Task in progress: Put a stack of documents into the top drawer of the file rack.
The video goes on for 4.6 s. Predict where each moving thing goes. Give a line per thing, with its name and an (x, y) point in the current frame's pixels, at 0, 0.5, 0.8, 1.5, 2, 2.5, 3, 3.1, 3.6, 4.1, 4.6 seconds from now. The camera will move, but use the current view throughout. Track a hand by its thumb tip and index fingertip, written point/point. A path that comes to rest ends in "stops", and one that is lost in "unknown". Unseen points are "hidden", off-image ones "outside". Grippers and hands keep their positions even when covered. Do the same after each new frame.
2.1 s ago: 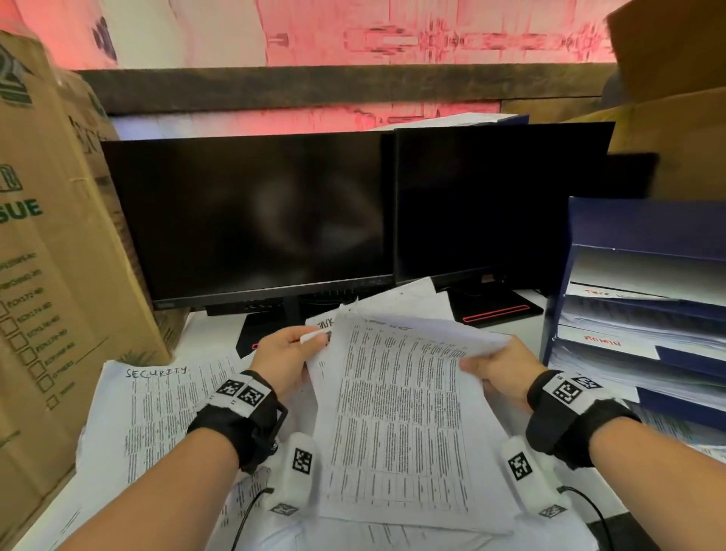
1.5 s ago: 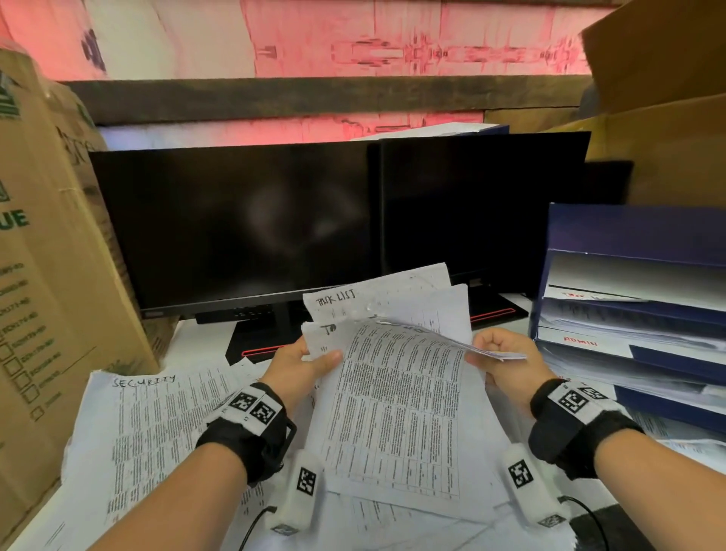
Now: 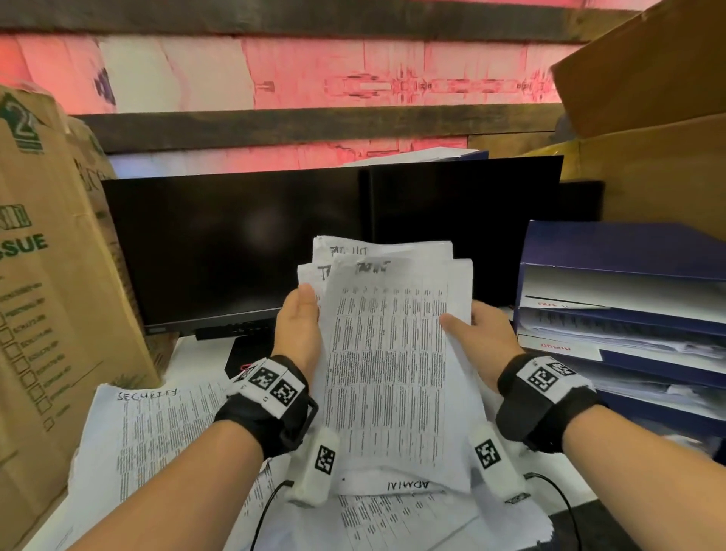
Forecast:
task list paper stack: (388, 364) (400, 344) (397, 354) (388, 332) (391, 343) (387, 336) (421, 344) (445, 354) (593, 437) (679, 364) (650, 305)
left hand: (308, 280)/(329, 297) (352, 342)/(340, 321) (349, 350)/(352, 325) (348, 311)/(335, 296) (354, 273)/(327, 241) (313, 272)/(315, 270) (358, 340)/(373, 331) (384, 349)/(399, 344) (505, 417)/(525, 420) (569, 340)/(577, 350) (544, 299)/(548, 308)
right hand: (445, 315)/(437, 303) (451, 344)/(471, 303) (454, 345)/(470, 303) (441, 333)/(441, 291) (442, 286)/(429, 243) (448, 300)/(442, 277) (503, 369)/(481, 351) (534, 382)/(503, 362) outside/(668, 457) outside outside

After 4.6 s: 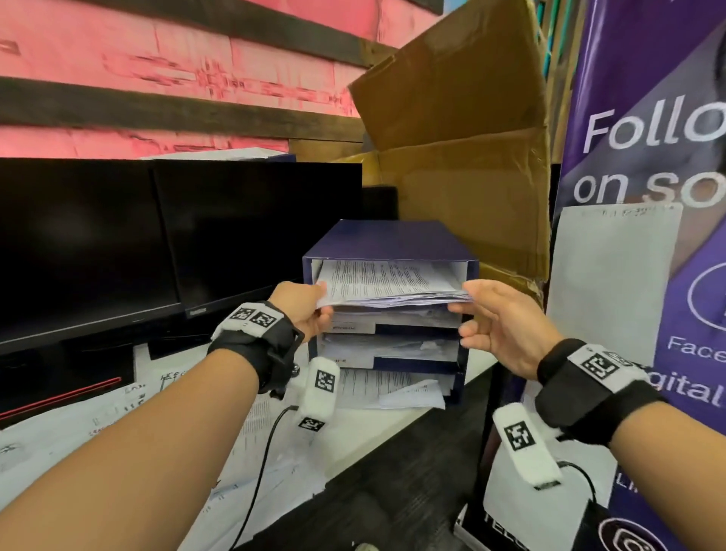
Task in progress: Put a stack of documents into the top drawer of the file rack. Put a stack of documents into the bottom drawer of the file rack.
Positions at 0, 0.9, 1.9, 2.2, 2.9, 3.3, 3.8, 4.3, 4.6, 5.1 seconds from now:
task list paper stack: (391, 284) (381, 278) (371, 275) stops
paper stack marked SECURITY and ADMIN: hidden hidden (220, 424) (212, 433) (236, 364) (243, 402) (212, 371) (166, 368) (169, 368) (198, 361)
left hand: (322, 288)/(325, 295) (343, 306)/(342, 282) (135, 439)/(116, 442) (142, 437)/(121, 427) (66, 459)/(41, 473) (95, 468)/(59, 439) (53, 346)/(65, 335) (15, 292)/(49, 306) (28, 303)/(110, 326) (121, 377)/(114, 365)
right hand: (466, 286)/(458, 288) (416, 304)/(429, 277) (248, 418)/(270, 397) (236, 420)/(264, 401) (280, 333)/(268, 325) (277, 357)/(265, 350) (262, 343)/(247, 339) (230, 319)/(224, 323) (216, 324)/(206, 328) (253, 333)/(246, 323)

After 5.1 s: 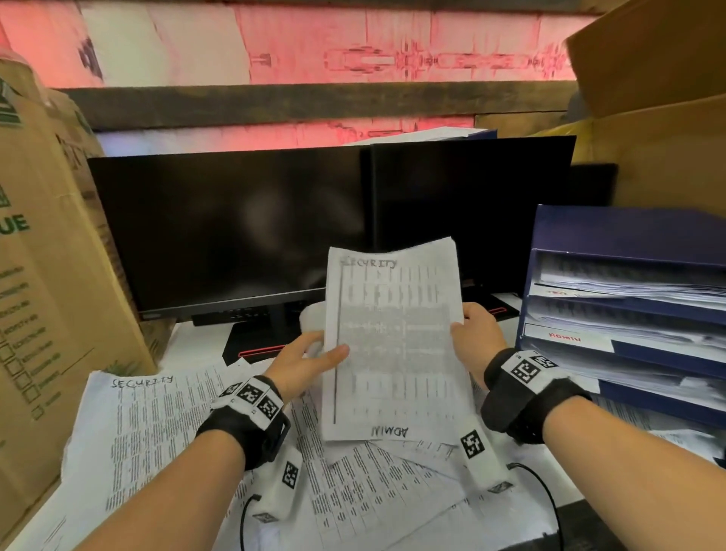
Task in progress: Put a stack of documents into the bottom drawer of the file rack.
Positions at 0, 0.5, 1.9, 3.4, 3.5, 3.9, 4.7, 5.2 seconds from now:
paper stack marked SECURITY and ADMIN: (395, 341) (403, 382) (379, 321) (423, 337) (423, 342) (402, 302) (393, 340) (473, 397)
left hand: (350, 347)/(337, 333) (305, 317)/(317, 355) (313, 316)/(306, 302) (359, 316)/(345, 293) (354, 314)/(336, 285) (369, 292)/(341, 262) (339, 320)/(326, 300) (409, 379)/(415, 353)
right hand: (454, 324)/(445, 312) (464, 369)/(466, 367) (459, 305)/(448, 306) (484, 312)/(482, 311) (486, 308)/(504, 319) (447, 296)/(475, 242) (443, 343)/(446, 302) (520, 399)/(501, 379)

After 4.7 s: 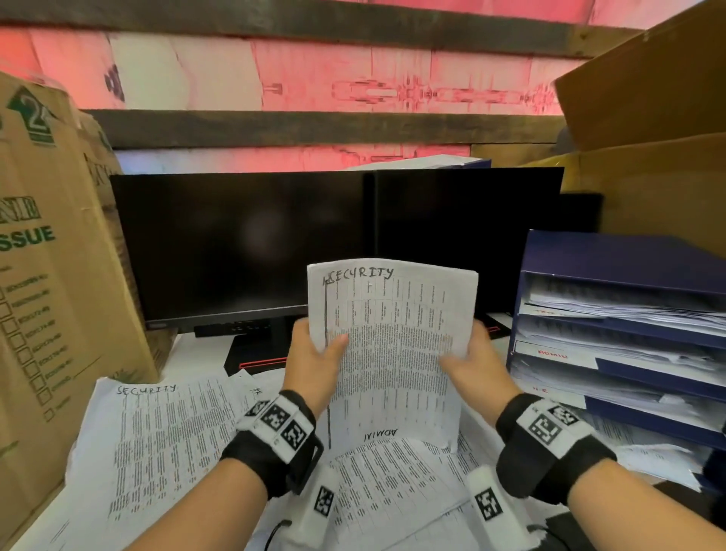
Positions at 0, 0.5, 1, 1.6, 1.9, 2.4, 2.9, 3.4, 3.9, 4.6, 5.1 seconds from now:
paper stack marked SECURITY and ADMIN: (391, 352) (512, 449) outside outside outside outside (698, 505) (670, 456) (643, 422) (596, 439) (596, 439)
paper stack with red Security heading: (386, 483) (386, 483) (386, 483) (386, 483) (386, 483) (386, 483) (386, 483) (386, 483) (386, 483) (386, 483) (367, 451)
left hand: (342, 332)/(330, 313) (406, 390)/(412, 365) (536, 518)/(527, 490) (551, 462)/(537, 462) (532, 450)/(531, 456) (524, 468)/(514, 466) (534, 449)/(517, 436) (526, 423)/(526, 418) (530, 426)/(531, 422) (451, 387)/(452, 385) (332, 442)/(310, 439)
right hand: (438, 356)/(441, 318) (509, 409)/(492, 390) outside/(630, 540) outside outside/(672, 498) (708, 535)/(666, 517) outside/(704, 488) (690, 480)/(680, 474) (648, 476)/(648, 450) (538, 432)/(524, 427) (397, 428)/(415, 417)

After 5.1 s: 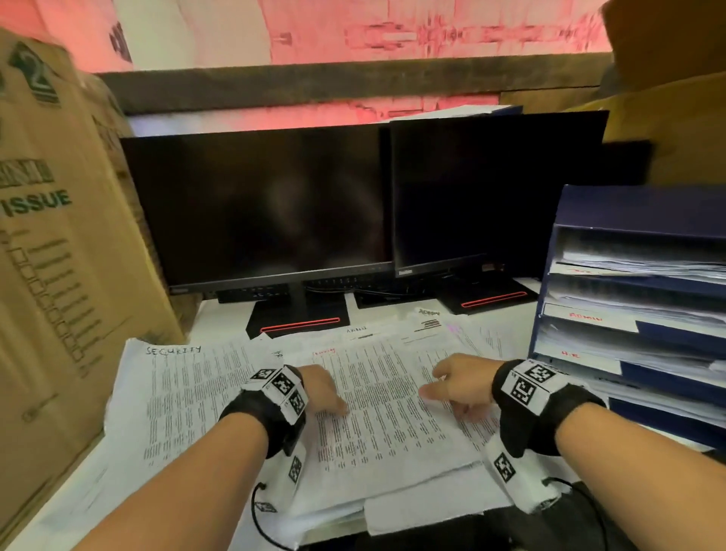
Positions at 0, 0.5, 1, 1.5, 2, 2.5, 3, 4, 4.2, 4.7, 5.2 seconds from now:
paper stack with red Security heading: (380, 409) (379, 383) (363, 318) (372, 334) (382, 280) (358, 251) (395, 315) (582, 465) outside outside outside
left hand: (350, 403)/(329, 399) (246, 410)/(226, 411) (231, 387)/(201, 371) (214, 396)/(162, 391) (176, 297)/(178, 292) (255, 246)/(262, 237) (353, 309)/(335, 285) (473, 406)/(474, 394) (499, 454)/(503, 429) (573, 456)/(576, 456) (576, 408)/(544, 411)
right hand: (416, 390)/(435, 381) (423, 342)/(408, 342) (416, 294)/(403, 284) (420, 317)/(410, 307) (451, 277)/(437, 265) (456, 248)/(448, 266) (447, 311)/(458, 279) (598, 414)/(578, 401) (686, 521)/(650, 483) outside outside

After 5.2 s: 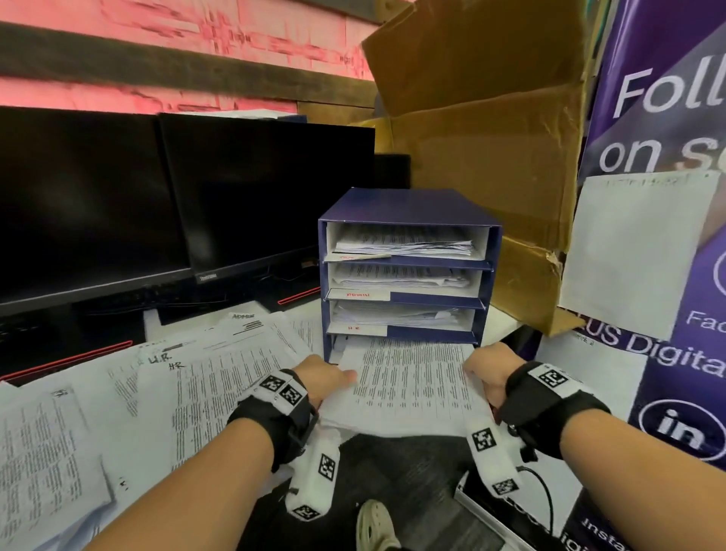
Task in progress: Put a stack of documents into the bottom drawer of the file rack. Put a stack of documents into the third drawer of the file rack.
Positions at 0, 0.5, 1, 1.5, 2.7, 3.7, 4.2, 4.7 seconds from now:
paper stack with red Security heading: (406, 384) (388, 341) (353, 332) stops
paper stack marked HR: (216, 403) (216, 403) (216, 403) (216, 403) (209, 347) (124, 305) (141, 298) (182, 323)
left hand: (355, 372)/(337, 381) (351, 349)/(347, 350) (325, 360)/(328, 352) (167, 368)/(159, 371) (145, 339)/(150, 360) (33, 248)/(97, 260) (126, 307)/(105, 290) (140, 299)/(151, 292)
right hand: (465, 366)/(464, 360) (450, 373)/(443, 372) (421, 367)/(417, 364) (298, 376)/(311, 374) (285, 302)/(277, 297) (256, 262)/(257, 263) (248, 302)/(255, 271) (280, 304)/(271, 284)

